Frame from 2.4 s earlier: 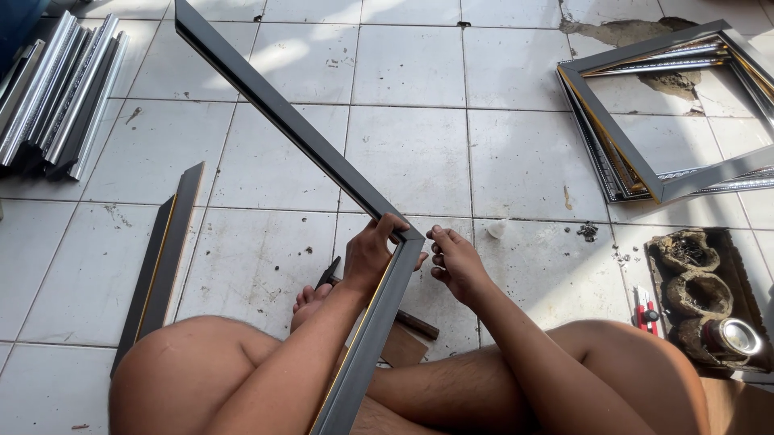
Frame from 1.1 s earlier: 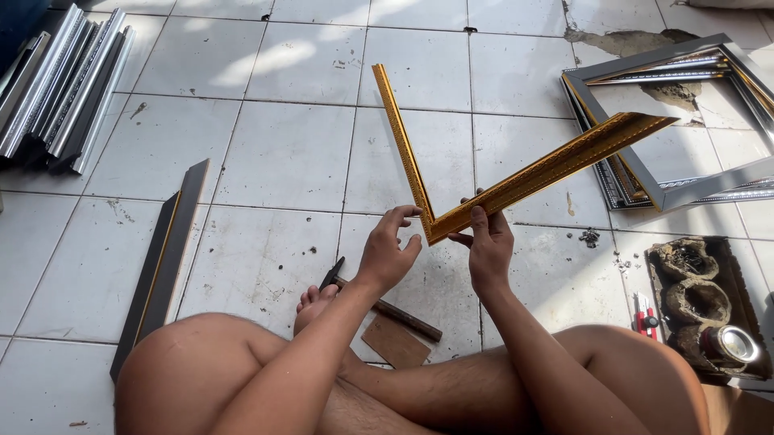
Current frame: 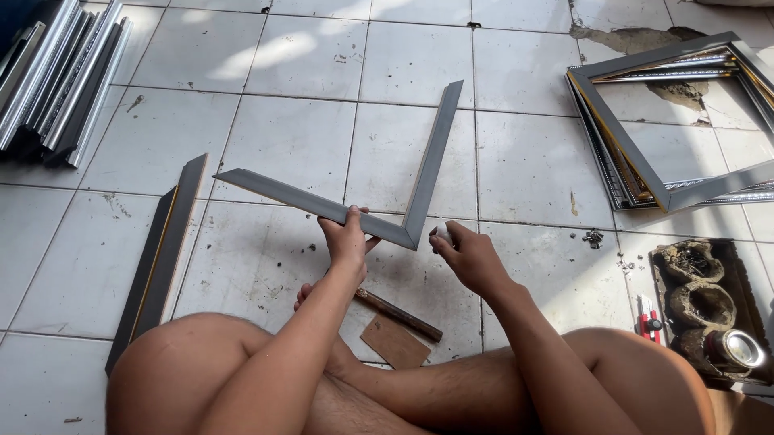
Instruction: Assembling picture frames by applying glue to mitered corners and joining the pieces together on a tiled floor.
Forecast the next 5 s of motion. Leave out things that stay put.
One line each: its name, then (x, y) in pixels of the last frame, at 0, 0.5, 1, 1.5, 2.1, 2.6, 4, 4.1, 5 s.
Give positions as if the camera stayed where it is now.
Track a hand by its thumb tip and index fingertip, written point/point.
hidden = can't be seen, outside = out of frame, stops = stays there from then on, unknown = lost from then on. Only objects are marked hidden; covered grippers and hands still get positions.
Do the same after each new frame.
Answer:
L-shaped gold frame half with gray back: (408, 237) (406, 238) (406, 239) (406, 239) (406, 239) (409, 234) (431, 243) (413, 234) (428, 239)
small white glue bottle: (440, 237) (426, 243) (428, 244) (427, 246) (428, 248) (445, 249) (513, 237) stops
left hand: (351, 209)/(328, 206) (351, 210)/(330, 208) (351, 211)/(330, 210) (350, 212)/(330, 210) (349, 212)/(328, 210) (348, 212)/(326, 213) (374, 217)/(349, 212) (362, 207)/(333, 198) (391, 215)/(380, 213)
right hand: (436, 238)/(436, 234) (418, 251)/(422, 246) (416, 252)/(420, 247) (416, 255)/(421, 253) (416, 256)/(424, 258) (435, 248)/(439, 251) (427, 230)/(430, 245) (431, 242)/(442, 244) (461, 204)/(444, 215)

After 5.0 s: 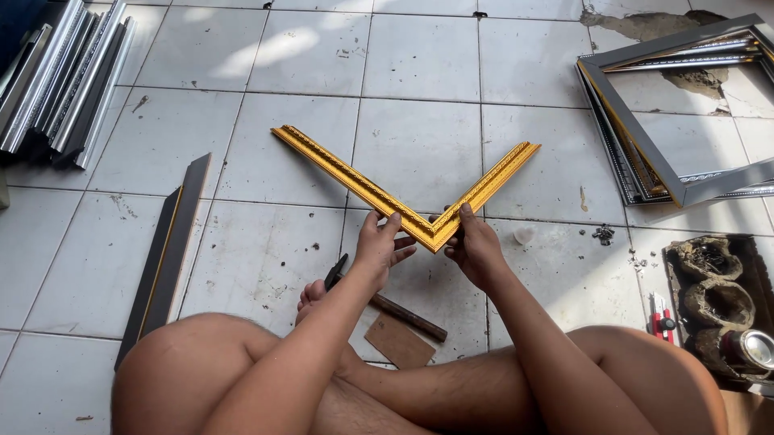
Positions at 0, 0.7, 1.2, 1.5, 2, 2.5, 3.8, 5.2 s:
L-shaped gold frame half with gray back: (434, 239) (430, 224) stops
long gold molding strip with gray back: (179, 237) (179, 237) (162, 242) (172, 252) (209, 165) (344, 200) (342, 212) (350, 196)
short gold molding strip with gray back: (149, 275) (149, 275) (149, 275) (149, 275) (149, 275) (149, 275) (172, 249) (495, 172)
left hand: (396, 216)/(386, 214) (307, 184)/(323, 193) (134, 321)/(130, 312) (160, 332)/(152, 318) (218, 189)/(221, 184) (386, 227)/(361, 223) (155, 304)/(153, 286) (430, 249)/(422, 211)
right hand: (466, 204)/(449, 216) (441, 243)/(440, 247) (453, 263)/(450, 279) (463, 269)/(464, 277) (451, 277)/(454, 281) (444, 262)/(440, 269) (431, 282)/(434, 277) (466, 229)/(487, 229)

